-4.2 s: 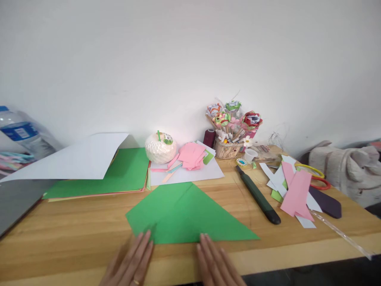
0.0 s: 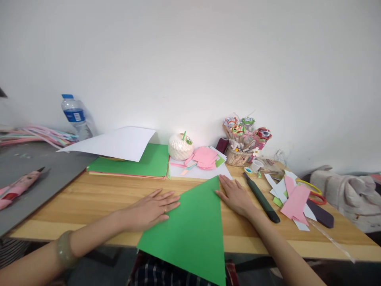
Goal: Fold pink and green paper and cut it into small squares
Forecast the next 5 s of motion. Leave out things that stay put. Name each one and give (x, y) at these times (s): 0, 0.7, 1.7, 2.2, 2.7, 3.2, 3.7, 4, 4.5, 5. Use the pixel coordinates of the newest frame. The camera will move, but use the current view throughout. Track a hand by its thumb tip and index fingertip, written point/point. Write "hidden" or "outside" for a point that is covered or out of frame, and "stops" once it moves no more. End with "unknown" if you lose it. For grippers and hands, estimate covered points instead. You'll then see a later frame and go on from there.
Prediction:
green paper sheet: (192, 228) (197, 227) (203, 202) (201, 199) (204, 200) (203, 199) (200, 197) stops
left hand: (168, 218)/(180, 205) (160, 224)/(175, 211) (171, 200)/(164, 207) (169, 206)/(167, 203) (169, 204)/(166, 202) (169, 203)/(164, 204) (168, 203)/(164, 205) (168, 203)/(163, 205) (170, 203)/(163, 205) (171, 199)/(165, 202)
right hand: (215, 191)/(218, 177) (235, 264)/(214, 226) (226, 214)/(225, 221) (221, 207)/(232, 221) (221, 213)/(224, 213) (221, 210)/(227, 217) (220, 208)/(231, 217) (224, 215)/(226, 201) stops

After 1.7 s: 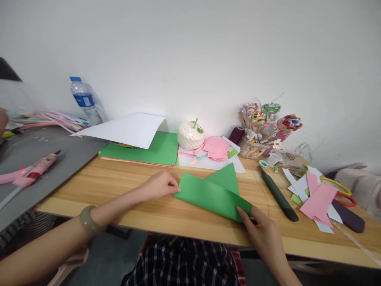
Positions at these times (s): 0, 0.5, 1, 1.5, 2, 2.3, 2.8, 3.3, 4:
right hand: (239, 208)/(238, 214) (234, 201)/(245, 215) (234, 207)/(236, 206) (233, 204)/(239, 210) (232, 201)/(244, 211) (238, 209)/(239, 194) (239, 208)/(239, 197) (238, 208)/(239, 196) (239, 207)/(241, 192)

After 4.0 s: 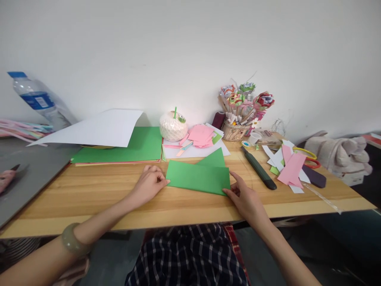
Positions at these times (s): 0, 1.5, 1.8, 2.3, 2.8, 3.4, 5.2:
green paper sheet: (199, 175) (200, 175) (200, 175) (200, 173) (199, 173) (202, 174) (220, 220)
left hand: (169, 180)/(162, 186) (168, 178)/(162, 182) (169, 179)/(161, 181) (177, 188)/(198, 187) (175, 187)/(195, 186) (174, 188)/(188, 187) (207, 191)/(198, 170)
right hand: (226, 188)/(227, 173) (225, 188)/(225, 170) (226, 189)/(224, 174) (218, 196)/(202, 187) (222, 195)/(205, 186) (179, 227)/(190, 191) (276, 259)/(254, 240)

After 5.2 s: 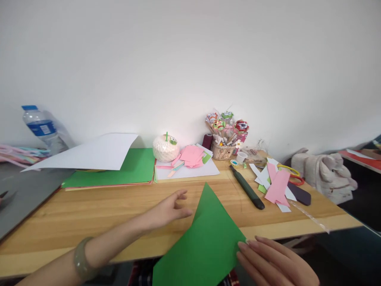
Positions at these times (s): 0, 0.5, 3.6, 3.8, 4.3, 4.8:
green paper sheet: (202, 242) (196, 199) hidden hidden hidden hidden
dark green utility knife: (248, 188) (248, 188) (233, 253) (232, 250) (226, 231) (220, 211)
left hand: (194, 211)/(187, 190) (194, 193)/(190, 180) unknown
right hand: (254, 282)/(232, 262) (229, 181)/(219, 178) (253, 283)/(238, 247) (252, 281)/(239, 247) (242, 255)/(233, 230) (231, 228)/(224, 209)

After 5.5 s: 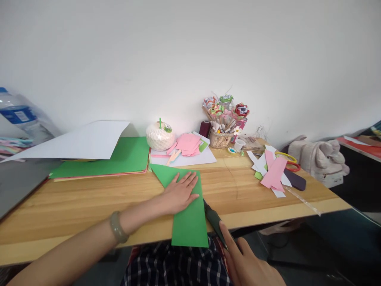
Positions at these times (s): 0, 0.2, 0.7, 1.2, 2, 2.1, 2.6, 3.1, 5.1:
green paper sheet: (187, 202) (187, 202) (187, 201) (186, 200) (185, 192) (186, 192) (186, 197) hidden (208, 210)
dark green utility knife: (215, 222) (214, 218) (211, 197) (220, 187) (233, 227) (227, 230) (218, 207) (210, 186) (230, 168)
right hand: (231, 248)/(220, 222) (232, 245)/(220, 219) (221, 213)/(215, 195) (229, 202)/(224, 186) (257, 255)/(238, 226) (251, 254)/(232, 227) (228, 220)/(217, 200) (218, 197)/(213, 182) (294, 170)/(290, 156)

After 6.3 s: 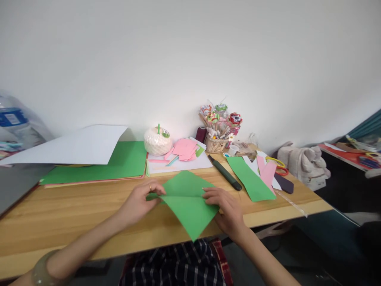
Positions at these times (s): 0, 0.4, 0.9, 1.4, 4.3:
green paper sheet: (190, 202) (185, 208) (181, 221) (177, 205) hidden
left hand: (160, 199)/(164, 196) (155, 247)/(164, 222) (167, 225)/(179, 199) (139, 214)/(148, 200) unknown
right hand: (214, 206)/(205, 206) (212, 222)/(205, 226) (206, 240)/(187, 216) (200, 208)/(206, 204) unknown

